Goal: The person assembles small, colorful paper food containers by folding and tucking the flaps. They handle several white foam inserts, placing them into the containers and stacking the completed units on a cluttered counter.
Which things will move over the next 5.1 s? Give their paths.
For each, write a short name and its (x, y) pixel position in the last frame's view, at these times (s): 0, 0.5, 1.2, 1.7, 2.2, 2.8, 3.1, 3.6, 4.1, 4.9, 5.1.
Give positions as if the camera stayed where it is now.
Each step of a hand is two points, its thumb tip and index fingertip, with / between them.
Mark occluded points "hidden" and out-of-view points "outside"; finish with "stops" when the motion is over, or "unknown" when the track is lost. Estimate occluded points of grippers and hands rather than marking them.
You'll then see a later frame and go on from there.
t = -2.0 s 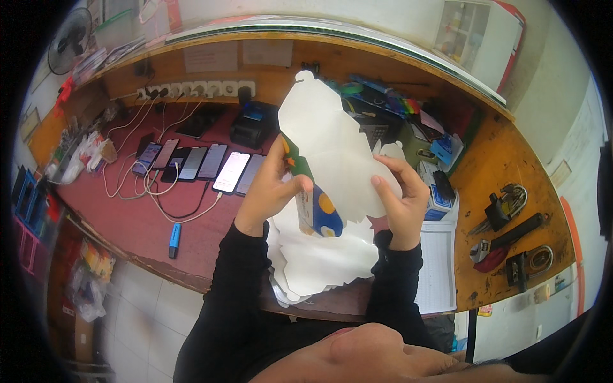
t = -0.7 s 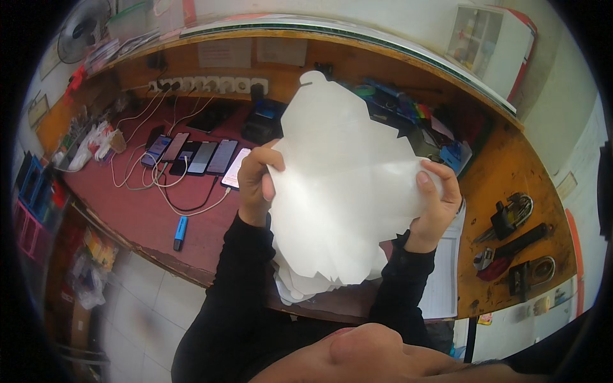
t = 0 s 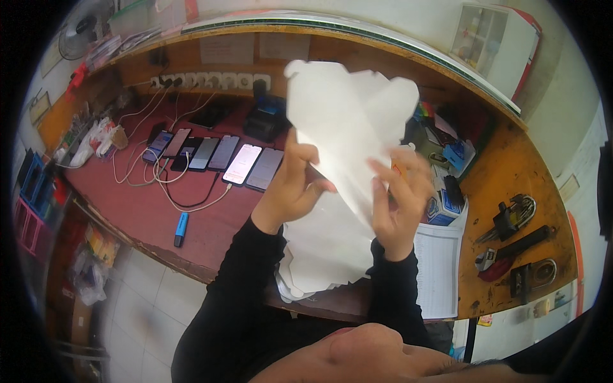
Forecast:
colorful paper food container with white interior: (347, 139) (360, 188) (266, 251) (156, 378) outside outside outside outside outside outside outside
left hand: (336, 192)/(313, 154) (364, 199)/(348, 144) (325, 291)/(316, 250) (218, 382)/outside outside outside outside outside outside outside outside
right hand: (376, 184)/(377, 162) (357, 208)/(347, 181) (328, 251)/(321, 225) (222, 375)/(191, 355) outside outside unknown

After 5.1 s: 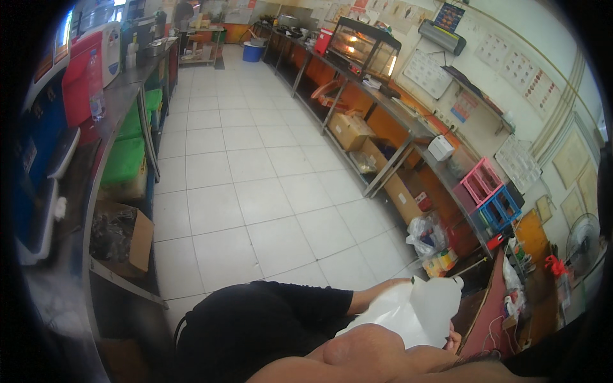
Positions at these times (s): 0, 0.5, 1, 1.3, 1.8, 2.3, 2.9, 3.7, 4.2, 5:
colorful paper food container with white interior: (412, 311) (376, 323) (364, 333) (372, 335) (373, 339) (392, 332) (387, 337) (398, 338) (396, 337) (402, 340)
left hand: (408, 298)/(415, 294) (397, 338)/(408, 329) (385, 350)/(397, 346) (368, 334)/(379, 333) (370, 334)/(376, 337) (369, 332)/(374, 333) (366, 336)/(367, 333) (375, 335)/(377, 330) (374, 336)/(375, 331) (375, 339)/(400, 328)
right hand: (444, 338)/(453, 326) (406, 360)/(411, 350) (382, 367)/(385, 361) (388, 362)/(388, 361) (388, 362)/(396, 357) (376, 359)/(381, 356) (377, 362)/(380, 359) (381, 366)/(384, 364) (385, 362)/(389, 361) (387, 362)/(393, 362)

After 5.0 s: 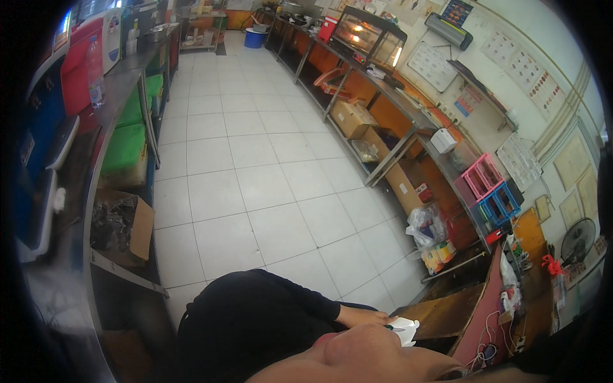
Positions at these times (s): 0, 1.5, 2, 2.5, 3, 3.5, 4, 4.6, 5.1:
colorful paper food container with white interior: (403, 330) (365, 300) outside outside outside outside outside outside outside
left hand: (378, 329)/(402, 318) (377, 307)/(384, 304) outside outside outside outside outside outside outside
right hand: (387, 351)/(393, 352) (377, 325)/(387, 321) outside outside outside unknown

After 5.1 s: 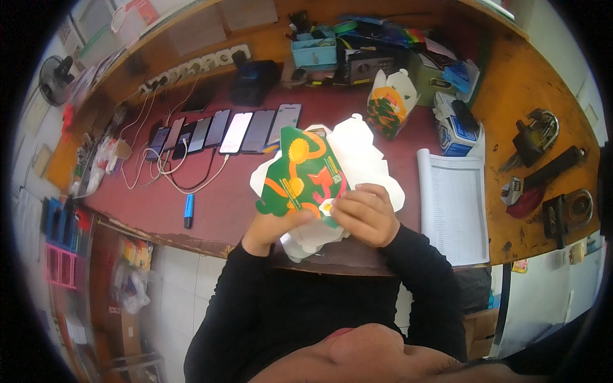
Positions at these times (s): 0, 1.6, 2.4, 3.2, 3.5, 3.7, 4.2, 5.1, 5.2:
colorful paper food container with white interior: (305, 177) (302, 184) (320, 202) (320, 221) (318, 226) (318, 230) (324, 222) (316, 206) (314, 201)
left hand: (313, 211)/(308, 179) (318, 206)/(315, 183) (325, 227)/(325, 202) (331, 238)/(339, 221) (329, 244)/(339, 225) (328, 250)/(341, 232) (338, 246)/(346, 231) (336, 236)/(333, 222) (332, 240)/(332, 225)
right hand: (342, 216)/(337, 212) (330, 213)/(343, 169) (353, 223)/(338, 217) (349, 250)/(346, 245) (356, 256)/(348, 250) (358, 263)/(347, 256) (359, 253)/(353, 250) (352, 234)/(344, 198) (350, 239)/(337, 187)

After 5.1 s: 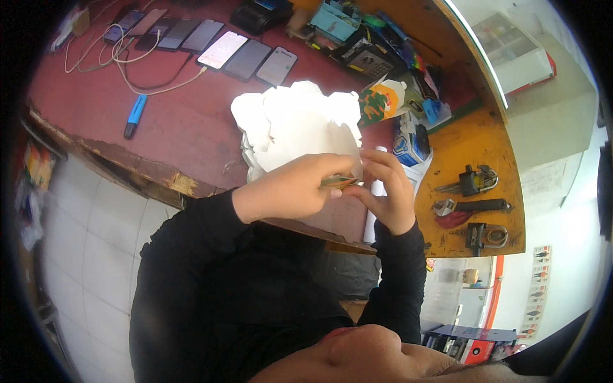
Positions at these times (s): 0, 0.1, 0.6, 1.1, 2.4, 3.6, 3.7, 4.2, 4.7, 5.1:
colorful paper food container with white interior: (326, 158) (328, 153) (335, 148) (328, 142) (326, 150) (324, 189) (321, 193) (319, 188) (323, 165) (332, 143)
left hand: (340, 193)/(342, 179) (337, 196)/(340, 182) (320, 222)/(344, 215) (313, 215)/(332, 211) (278, 134)/(288, 129) (281, 184)/(296, 181) (272, 182)/(289, 182) (265, 163)/(281, 160) (287, 132)/(287, 120) (300, 122)/(305, 110)
right hand: (346, 195)/(363, 162) (344, 199)/(362, 150) (327, 216)/(386, 147) (348, 179)/(365, 140) (362, 158)/(354, 142) (364, 182)/(368, 178) (363, 185)/(368, 179) (359, 184)/(365, 178) (346, 158)/(356, 133) (345, 138)/(350, 132)

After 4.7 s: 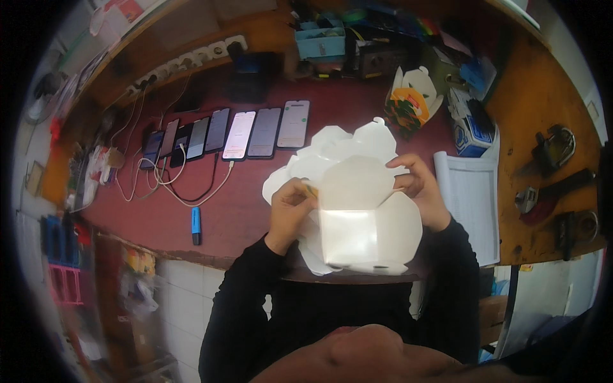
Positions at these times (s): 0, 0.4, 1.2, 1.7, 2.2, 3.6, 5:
colorful paper food container with white interior: (364, 218) (366, 191) (353, 233) (364, 215) (361, 225) (366, 221) (363, 255)
left hand: (319, 199)/(314, 186) (323, 187)/(322, 174) (321, 268)/(325, 274) (353, 255)/(354, 252) (346, 255)/(340, 257) (349, 249)/(321, 209) (325, 247)/(345, 249)
right hand: (386, 203)/(388, 167) (381, 175)/(383, 168) (456, 264)/(497, 202) (369, 239)/(388, 194) (361, 246)/(364, 222) (361, 258)/(363, 237) (359, 259)/(369, 218)

